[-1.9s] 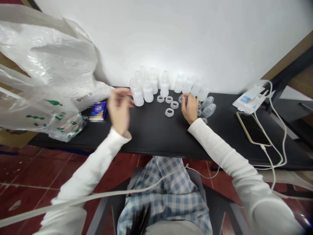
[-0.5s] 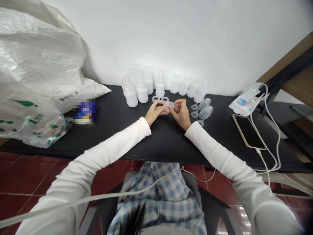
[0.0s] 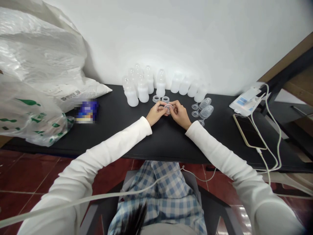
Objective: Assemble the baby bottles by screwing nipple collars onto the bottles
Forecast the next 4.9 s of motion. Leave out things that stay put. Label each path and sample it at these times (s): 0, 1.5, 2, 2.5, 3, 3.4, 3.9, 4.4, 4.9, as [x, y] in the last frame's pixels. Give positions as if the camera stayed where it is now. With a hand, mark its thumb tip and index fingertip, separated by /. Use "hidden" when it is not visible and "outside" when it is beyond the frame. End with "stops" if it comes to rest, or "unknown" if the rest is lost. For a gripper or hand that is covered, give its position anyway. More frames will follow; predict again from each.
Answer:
translucent collar ring: [168, 108] [169, 108] [168, 108] [168, 109] [168, 110] [168, 108] [167, 107] [171, 106] [180, 100]
clear silicone nipple: [168, 107] [169, 107] [168, 107] [168, 108] [168, 109] [168, 108] [167, 105] [174, 103] [184, 99]
left hand: [171, 108]/[166, 106] [170, 111]/[165, 107] [168, 108]/[165, 106] [171, 107]/[165, 109] [170, 109]/[164, 110] [170, 107]/[164, 107] [169, 107]/[161, 105] [172, 105]/[171, 99] [175, 98]/[179, 87]
right hand: [168, 107]/[169, 106] [167, 110]/[172, 107] [169, 107]/[171, 107] [168, 107]/[171, 109] [167, 108]/[172, 110] [168, 107]/[171, 107] [172, 103]/[169, 104] [176, 101]/[176, 102] [185, 96]/[187, 98]

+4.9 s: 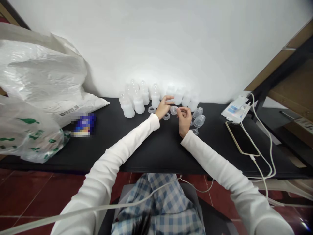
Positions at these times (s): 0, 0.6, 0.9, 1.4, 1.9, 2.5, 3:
translucent collar ring: [174, 110] [181, 110] [184, 107] [169, 112] [164, 118] [163, 120] [169, 122]
clear silicone nipple: [178, 110] [185, 111] [188, 108] [174, 111] [168, 117] [167, 120] [172, 122]
frosted baby bottle: [170, 93] [171, 94] [169, 110] [159, 114] [152, 121] [150, 122] [158, 123]
left hand: [169, 108]/[173, 98] [176, 97]/[170, 91] [171, 116]/[167, 104] [162, 120]/[160, 107] [154, 111]/[156, 121] [152, 114]/[156, 126] [161, 123]/[161, 117]
right hand: [178, 107]/[180, 108] [187, 107]/[189, 110] [191, 106]/[191, 106] [174, 111]/[175, 106] [167, 121]/[167, 118] [168, 127]/[165, 130] [170, 115]/[171, 110]

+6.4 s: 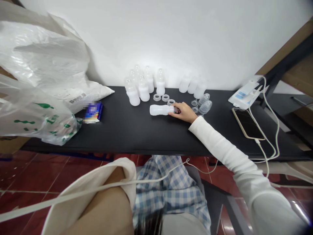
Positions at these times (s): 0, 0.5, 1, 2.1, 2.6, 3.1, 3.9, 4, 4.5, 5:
translucent collar ring: [171, 110] [171, 110] [172, 106] [175, 99] [177, 104] [178, 106] [175, 105] [175, 106] [156, 93] [139, 87]
clear silicone nipple: [176, 110] [176, 110] [177, 106] [180, 96] [181, 103] [182, 104] [179, 104] [179, 105] [159, 89] [139, 81]
frosted baby bottle: [160, 110] [160, 110] [161, 106] [166, 104] [166, 105] [168, 109] [166, 108] [167, 108] [151, 100] [140, 96]
clear dome cap: [206, 107] [206, 107] [206, 107] [211, 85] [183, 102] [182, 104] [180, 104] [180, 105] [159, 88] [139, 80]
right hand: [168, 113]/[170, 109] [168, 113]/[170, 109] [169, 112]/[170, 102] [216, 82]/[212, 84] [183, 102]/[180, 98] [186, 98]/[180, 102] [180, 100]/[179, 101] [180, 100]/[179, 102] [178, 102]/[176, 101] [176, 106]/[177, 104]

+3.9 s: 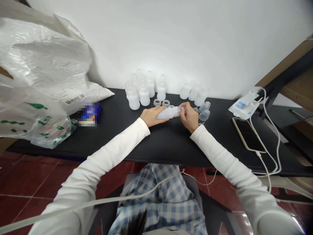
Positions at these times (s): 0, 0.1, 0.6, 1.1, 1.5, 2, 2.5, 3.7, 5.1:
translucent collar ring: [175, 112] [175, 113] [156, 98] [140, 91] [137, 90] [137, 94] stops
clear silicone nipple: [179, 111] [179, 112] [159, 94] [140, 86] [136, 84] [136, 89] stops
frosted baby bottle: [166, 114] [166, 114] [151, 105] [139, 100] [137, 98] [138, 102] stops
clear dome cap: [180, 111] [180, 112] [160, 93] [140, 84] [136, 83] [136, 87] stops
translucent collar ring: [157, 102] [157, 102] [157, 102] [157, 102] [157, 102] [157, 102] [159, 105] [170, 108] [171, 112]
clear silicone nipple: [195, 110] [195, 110] [195, 110] [195, 110] [195, 110] [192, 105] [177, 107] [172, 108] [172, 110]
left hand: [167, 120]/[166, 107] [167, 119]/[167, 107] [154, 110]/[146, 106] [144, 105]/[135, 100] [141, 105]/[137, 101] [161, 107]/[162, 100] [161, 109]/[162, 103] [174, 112]/[175, 103] [174, 112]/[169, 112]
right hand: [180, 107]/[179, 107] [180, 107]/[180, 108] [179, 109]/[176, 107] [176, 113]/[177, 111] [182, 110]/[186, 109] [190, 110]/[187, 107] [178, 108]/[173, 106] [174, 109]/[173, 109] [171, 111]/[174, 113]

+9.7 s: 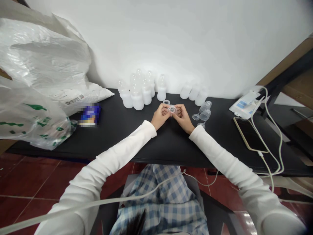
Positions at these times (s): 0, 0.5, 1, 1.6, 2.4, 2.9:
translucent collar ring: [172, 110] [174, 110] [172, 110] [172, 110] [181, 108] [181, 109]
clear silicone nipple: [172, 109] [174, 110] [173, 109] [175, 106] [185, 106] [185, 107]
left hand: [173, 112]/[169, 109] [175, 112]/[170, 110] [174, 109]/[169, 110] [171, 108]/[171, 106] [163, 102]/[164, 96] [167, 102]/[171, 99]
right hand: [171, 112]/[174, 108] [170, 112]/[176, 109] [173, 109]/[176, 108] [178, 106]/[174, 107] [184, 103]/[185, 109] [184, 103]/[185, 108]

